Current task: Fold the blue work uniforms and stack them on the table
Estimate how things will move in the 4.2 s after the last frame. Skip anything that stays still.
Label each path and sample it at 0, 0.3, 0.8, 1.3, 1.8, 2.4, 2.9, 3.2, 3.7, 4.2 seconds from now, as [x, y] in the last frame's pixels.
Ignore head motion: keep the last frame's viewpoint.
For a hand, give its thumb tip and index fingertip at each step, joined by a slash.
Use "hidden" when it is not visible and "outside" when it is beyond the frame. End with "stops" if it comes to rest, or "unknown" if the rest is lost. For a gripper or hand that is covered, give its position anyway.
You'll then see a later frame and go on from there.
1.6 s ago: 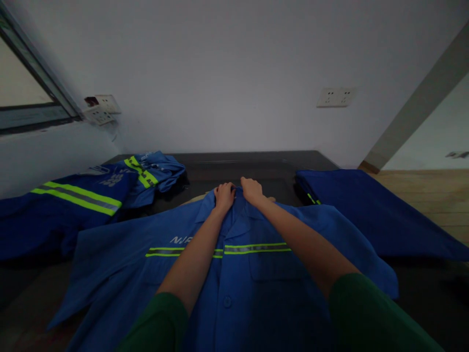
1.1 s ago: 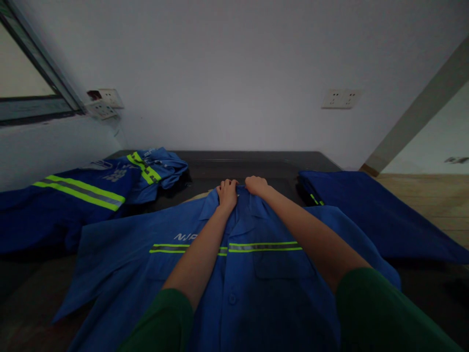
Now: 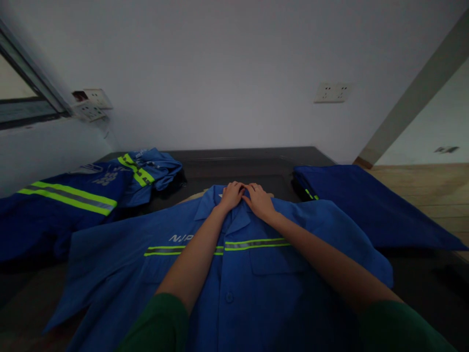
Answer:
blue short-sleeved work shirt with reflective stripe: [231, 274] [229, 272] [229, 269] [225, 284] [227, 283] [226, 278] [226, 280] [226, 278] [229, 280] [231, 279]
left hand: [242, 190]/[245, 188] [239, 189]/[246, 186] [246, 192]/[247, 188] [251, 201]/[251, 193] [255, 204]/[251, 192] [256, 203]/[251, 191] [255, 204]/[251, 192] [256, 204]/[252, 192] [243, 193]/[251, 182] [198, 199]/[195, 199]
right hand: [243, 197]/[243, 187] [240, 205]/[241, 193] [358, 230]/[349, 225] [390, 246]/[370, 229] [357, 246]/[345, 216] [379, 218]/[363, 211] [358, 213]/[352, 192] [372, 210]/[381, 196] [313, 208]/[310, 198] [257, 195]/[260, 193]

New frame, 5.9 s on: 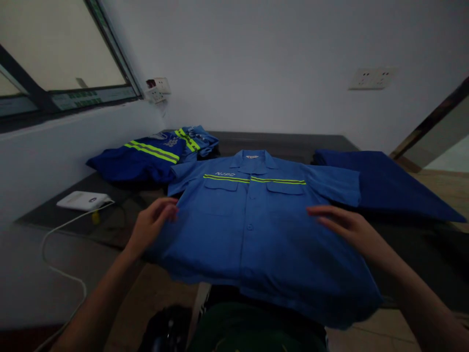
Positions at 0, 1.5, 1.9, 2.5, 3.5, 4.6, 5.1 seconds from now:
blue short-sleeved work shirt with reflective stripe: [251, 215] [250, 223] [249, 219] [266, 227] [266, 218] [267, 225] [270, 218]
left hand: [173, 206]/[177, 202] [168, 289]/[165, 286] unknown
right hand: [320, 219]/[309, 213] [184, 199]/[176, 190] [168, 184]/[167, 182] [243, 150]/[242, 151] [254, 169]/[246, 162] [275, 168]/[275, 162] [232, 156]/[231, 156]

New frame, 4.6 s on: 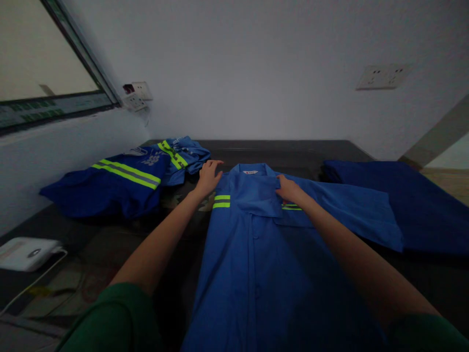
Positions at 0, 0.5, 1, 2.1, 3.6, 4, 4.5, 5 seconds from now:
blue short-sleeved work shirt with reflective stripe: [273, 256] [278, 270] [275, 263] [272, 267] [271, 253] [269, 256] [270, 262] [270, 257]
left hand: [220, 172]/[223, 164] [181, 309]/[193, 304] outside [227, 311]/[229, 270] [231, 180]/[226, 172] [224, 178]/[224, 171] [238, 212]/[237, 200] [232, 194]/[231, 184]
right hand: [279, 189]/[278, 179] [226, 176]/[225, 174] [218, 175]/[223, 171] [217, 214]/[212, 200] [265, 210]/[258, 207] [264, 224]/[252, 217] [244, 236]/[244, 235] [275, 228]/[259, 217]

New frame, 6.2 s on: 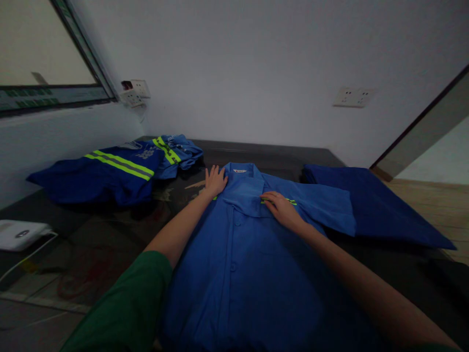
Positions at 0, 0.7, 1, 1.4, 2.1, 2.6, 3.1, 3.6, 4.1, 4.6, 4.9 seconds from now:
left hand: [228, 176]/[225, 169] [237, 174]/[235, 170] [228, 168]/[232, 168] [228, 171]/[231, 170] [232, 173]/[232, 174] [237, 172]/[236, 163] [235, 190]/[237, 182] [220, 205]/[229, 202] [228, 207]/[231, 205] stops
right hand: [266, 201]/[258, 197] [253, 170]/[252, 170] [256, 172]/[249, 174] [251, 174]/[250, 173] [240, 208]/[233, 204] [240, 212]/[237, 208] [236, 208]/[234, 210] [235, 204]/[233, 202] [239, 213]/[237, 210] [244, 221]/[236, 215] [241, 223]/[233, 217]

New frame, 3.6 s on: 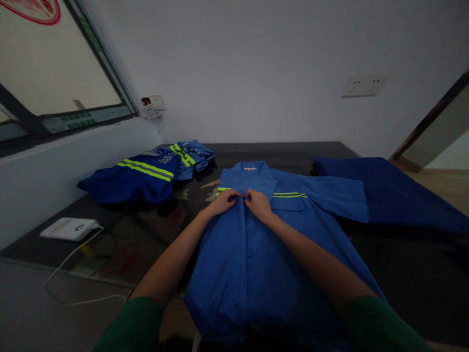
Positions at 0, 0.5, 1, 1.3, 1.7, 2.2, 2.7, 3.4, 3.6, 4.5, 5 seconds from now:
blue short-sleeved work shirt with reflective stripe: [265, 235] [265, 236] [266, 236] [266, 237] [266, 237] [267, 240] [269, 248] [271, 257] [271, 257] [268, 250] [267, 255]
left hand: [233, 201]/[241, 198] [240, 202]/[243, 201] [242, 202]/[245, 201] [242, 200]/[243, 202] [245, 203]/[247, 194] [237, 195]/[241, 186] [232, 200]/[235, 192] [235, 235]/[236, 217] [236, 240]/[236, 217] [203, 327]/[210, 311] [191, 351]/[196, 320]
right hand: [247, 199]/[245, 198] [251, 207]/[249, 205] [256, 214]/[248, 209] [253, 216]/[246, 211] [258, 218]/[251, 212] [248, 219]/[243, 210] [252, 226]/[242, 216] [231, 348]/outside outside [237, 249]/[241, 231] [246, 258]/[237, 252]

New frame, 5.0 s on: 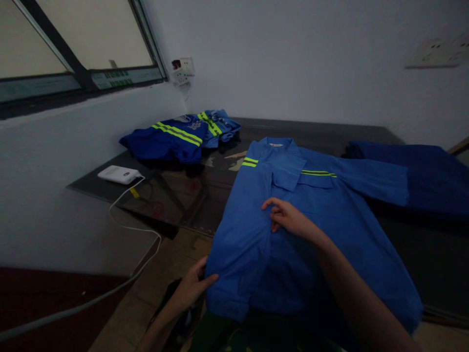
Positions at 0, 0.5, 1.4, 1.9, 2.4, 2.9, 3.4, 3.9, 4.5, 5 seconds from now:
blue short-sleeved work shirt with reflective stripe: [292, 217] [292, 216] [289, 217] [288, 214] [284, 205] [282, 206] [284, 209] stops
left hand: [220, 273]/[222, 257] [220, 243]/[225, 242] [223, 246]/[222, 251] [247, 179]/[255, 179] [256, 141]/[258, 141] [255, 144]/[251, 144] [263, 160]/[260, 152] [271, 157]/[261, 149] [267, 155]/[266, 149] [266, 151]/[268, 147]
right hand: [271, 216]/[263, 210] [273, 219]/[262, 217] [231, 192]/[227, 196] [264, 183]/[259, 173] [271, 188]/[265, 178] [276, 185]/[268, 179] [276, 185]/[269, 179] [287, 179]/[279, 175] [291, 186]/[279, 183] [279, 173]/[272, 171]

